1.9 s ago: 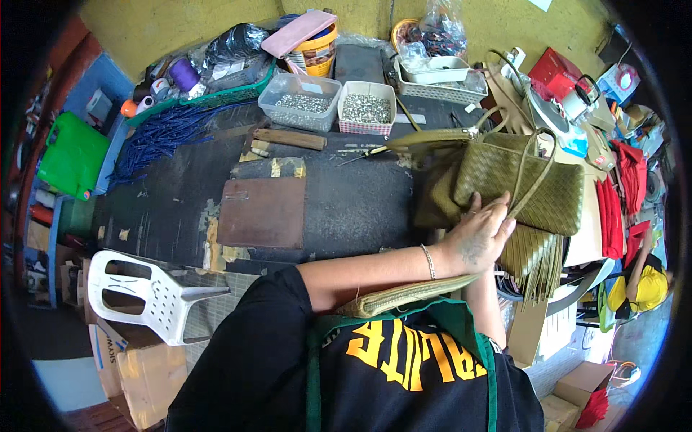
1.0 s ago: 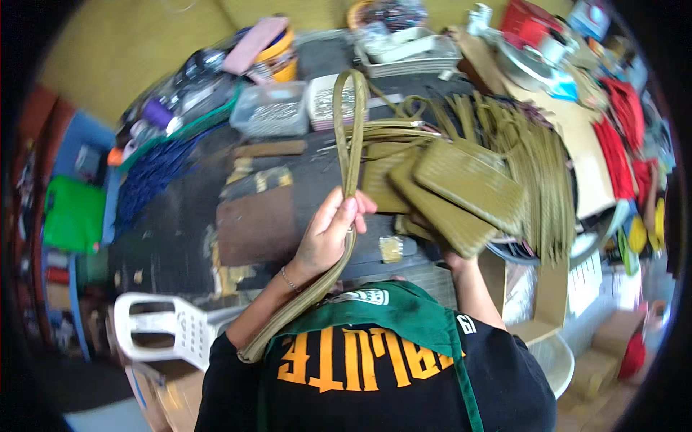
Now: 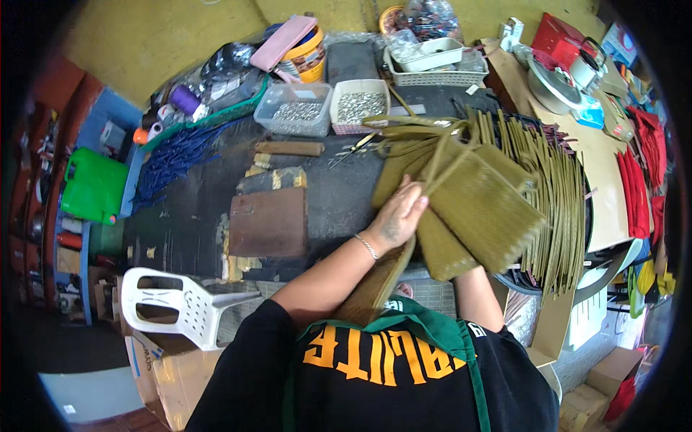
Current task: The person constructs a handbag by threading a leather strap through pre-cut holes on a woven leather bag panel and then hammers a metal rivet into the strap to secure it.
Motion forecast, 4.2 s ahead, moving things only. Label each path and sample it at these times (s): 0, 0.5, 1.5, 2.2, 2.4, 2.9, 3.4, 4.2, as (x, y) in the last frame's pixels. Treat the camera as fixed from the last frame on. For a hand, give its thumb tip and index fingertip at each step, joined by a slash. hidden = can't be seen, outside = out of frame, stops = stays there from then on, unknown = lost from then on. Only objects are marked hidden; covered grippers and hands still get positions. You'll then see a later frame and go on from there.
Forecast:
stack of olive woven pouches: (467, 205) (327, 144) (187, 197) stops
olive woven pouch with strap: (376, 286) (252, 279) (190, 256) (212, 260) (207, 256) (203, 236) (216, 256) (213, 258)
left hand: (426, 199)/(427, 185) (203, 159)/(224, 148) (219, 266)/(216, 256) (247, 253)/(251, 248) (241, 260)/(243, 244) (191, 236)/(192, 237) (217, 254)/(225, 228) (221, 256)/(223, 252)
right hand: (476, 199)/(452, 187) (309, 150)/(290, 142) (222, 272)/(224, 261) (265, 254)/(268, 249) (260, 251)/(260, 244) (267, 231)/(251, 218) (273, 231)/(269, 223) (279, 230)/(265, 222)

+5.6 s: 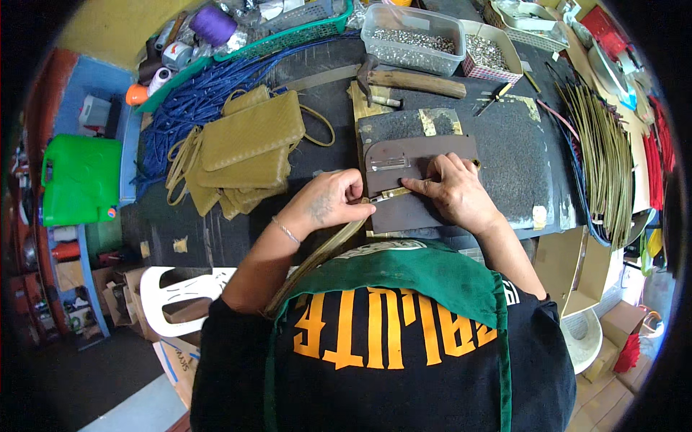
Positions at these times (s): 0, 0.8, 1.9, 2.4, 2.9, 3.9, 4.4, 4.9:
olive woven pouch with strap: (322, 254) (322, 263) (320, 269) (318, 270) (318, 265) (326, 260) stops
wooden-handled hammer: (409, 81) (409, 81) (409, 81) (409, 81) (403, 76) (519, 49) (441, 204) (456, 209)
metal rivet setter punch: (386, 102) (386, 102) (404, 186) (380, 195) (383, 193) stops
left hand: (366, 208)/(356, 199) (379, 207)/(376, 203) (380, 203)/(377, 199) (382, 202)/(378, 190) (392, 202)/(383, 197) (399, 202)/(393, 187) (398, 201)/(398, 185) (404, 201)/(405, 187)
right hand: (432, 194)/(408, 183) (416, 159)/(408, 144) (398, 193)/(408, 178) (386, 204)/(385, 187) (412, 113)/(411, 84) (488, 84)/(492, 67) (446, 242)/(461, 214) (452, 243)/(471, 221)

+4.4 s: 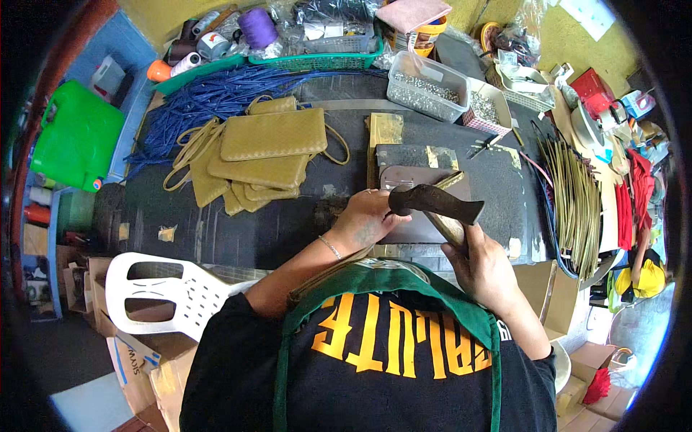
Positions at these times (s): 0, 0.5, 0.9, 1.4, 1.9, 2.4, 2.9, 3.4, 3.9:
olive woven pouch with strap: (333, 268) (333, 270) (333, 271) (333, 271) (332, 275) (331, 276) (320, 271) (325, 285) (343, 270)
wooden-handled hammer: (446, 219) (457, 223) (600, 194) (453, 215) (450, 207) (418, 133) (416, 127) stops
metal rivet setter punch: (403, 207) (403, 205) (402, 204) (391, 199) (380, 195) (370, 191) (355, 196) (350, 204) (371, 208)
left hand: (403, 219)/(404, 205) (409, 218)/(412, 206) (409, 215)/(401, 207) (411, 214)/(412, 205) (413, 216)/(408, 209) (380, 191)/(384, 198) (367, 214)/(359, 212) (373, 216)/(358, 216) (387, 223)/(374, 224)
right hand: (448, 249)/(462, 227) (453, 251)/(469, 233) (553, 229)/(547, 198) (455, 242)/(469, 225) (458, 235)/(471, 218) (419, 136)/(416, 120) (404, 176)/(402, 162) (393, 211)/(385, 212) (392, 212)/(395, 216)

